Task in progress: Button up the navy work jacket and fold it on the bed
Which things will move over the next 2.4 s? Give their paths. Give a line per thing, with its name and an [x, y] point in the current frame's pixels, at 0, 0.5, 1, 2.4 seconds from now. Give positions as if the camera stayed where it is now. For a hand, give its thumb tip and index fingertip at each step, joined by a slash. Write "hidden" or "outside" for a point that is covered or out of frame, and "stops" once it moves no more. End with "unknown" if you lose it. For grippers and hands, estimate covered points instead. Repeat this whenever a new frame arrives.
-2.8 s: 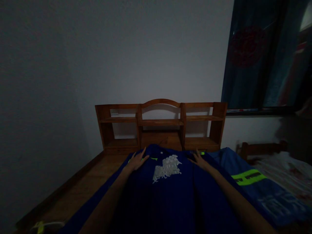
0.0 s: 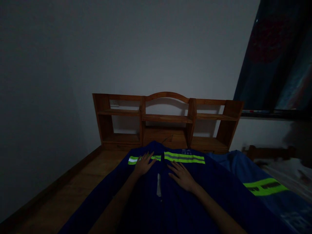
left hand: [155, 161]/[154, 153] [149, 156]/[149, 152] unknown
right hand: [170, 174]/[168, 165] [172, 171]/[169, 165] [174, 171]/[171, 165] [171, 153]/[170, 146]

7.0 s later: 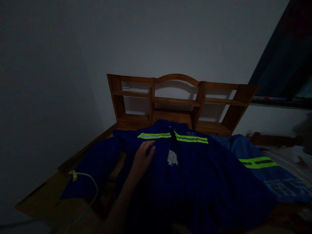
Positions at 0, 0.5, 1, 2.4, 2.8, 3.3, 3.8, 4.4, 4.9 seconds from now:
navy work jacket with reflective stripes: [175, 170] [173, 174] [173, 174] [172, 160] [170, 162] [170, 157] [170, 160] stops
left hand: [153, 150]/[155, 145] [119, 212]/[117, 192] unknown

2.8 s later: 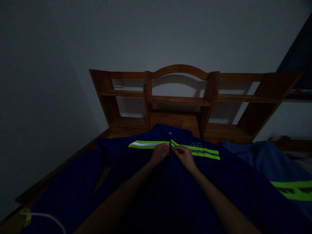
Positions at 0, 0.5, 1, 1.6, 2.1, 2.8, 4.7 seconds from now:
navy work jacket with reflective stripes: [172, 185] [171, 177] [171, 183] [170, 187] [170, 186] [169, 181] [173, 187]
left hand: [169, 151]/[170, 150] [170, 149]/[171, 147] [170, 147]/[171, 149] [170, 150]/[169, 150] [169, 150]/[167, 150] [172, 150]/[170, 147] [130, 136]/[128, 137]
right hand: [174, 150]/[171, 149] [175, 148]/[174, 149] [174, 149]/[174, 149] [173, 151]/[173, 150] [173, 151]/[173, 151] [175, 148]/[174, 150] [248, 138]/[248, 136]

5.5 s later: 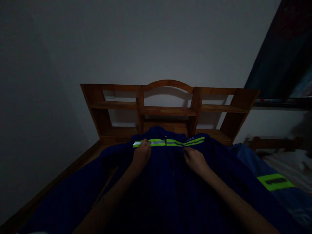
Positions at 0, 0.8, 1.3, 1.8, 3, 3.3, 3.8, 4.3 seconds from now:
left hand: [151, 148]/[152, 146] [169, 163]/[169, 162] [169, 162]/[169, 162] [169, 162]/[169, 161] [170, 160]/[168, 162] [170, 161]/[167, 162] [170, 163]/[169, 161] [172, 165]/[169, 161]
right hand: [187, 154]/[184, 151] [172, 166]/[173, 163] [173, 170]/[173, 161] [175, 163]/[171, 161] [173, 164]/[171, 162] [172, 163]/[172, 161] stops

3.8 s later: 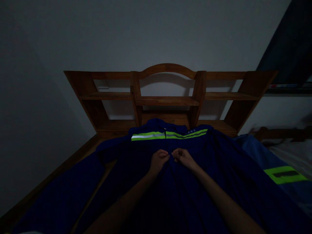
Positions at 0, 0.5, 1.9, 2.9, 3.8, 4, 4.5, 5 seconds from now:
right hand: [172, 153]/[173, 155] [172, 154]/[173, 155] [173, 157]/[173, 155] [172, 155]/[174, 155] [172, 155]/[172, 158] [172, 156]/[172, 159] [172, 156]/[172, 158] [178, 155]/[176, 157]

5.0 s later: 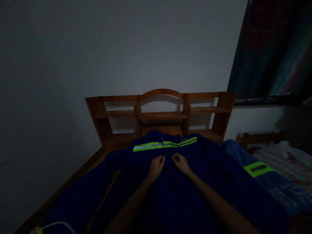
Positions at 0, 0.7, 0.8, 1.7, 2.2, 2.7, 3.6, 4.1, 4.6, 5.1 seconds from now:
navy work jacket with reflective stripes: [168, 179] [167, 181] [166, 181] [163, 175] [169, 172] [167, 174] stops
left hand: [165, 158]/[164, 164] [125, 179]/[121, 166] [126, 178]/[124, 165] [145, 155]/[147, 153] [167, 164]/[168, 162] [166, 163]/[168, 163] [167, 164]/[168, 163] [168, 163]/[168, 162] [168, 159]/[169, 161] [169, 161]/[167, 162]
right hand: [173, 159]/[172, 161] [202, 175]/[200, 166] [201, 172]/[199, 168] [179, 153]/[177, 150] [176, 161]/[172, 164] [175, 162]/[168, 160] [171, 161]/[170, 162] stops

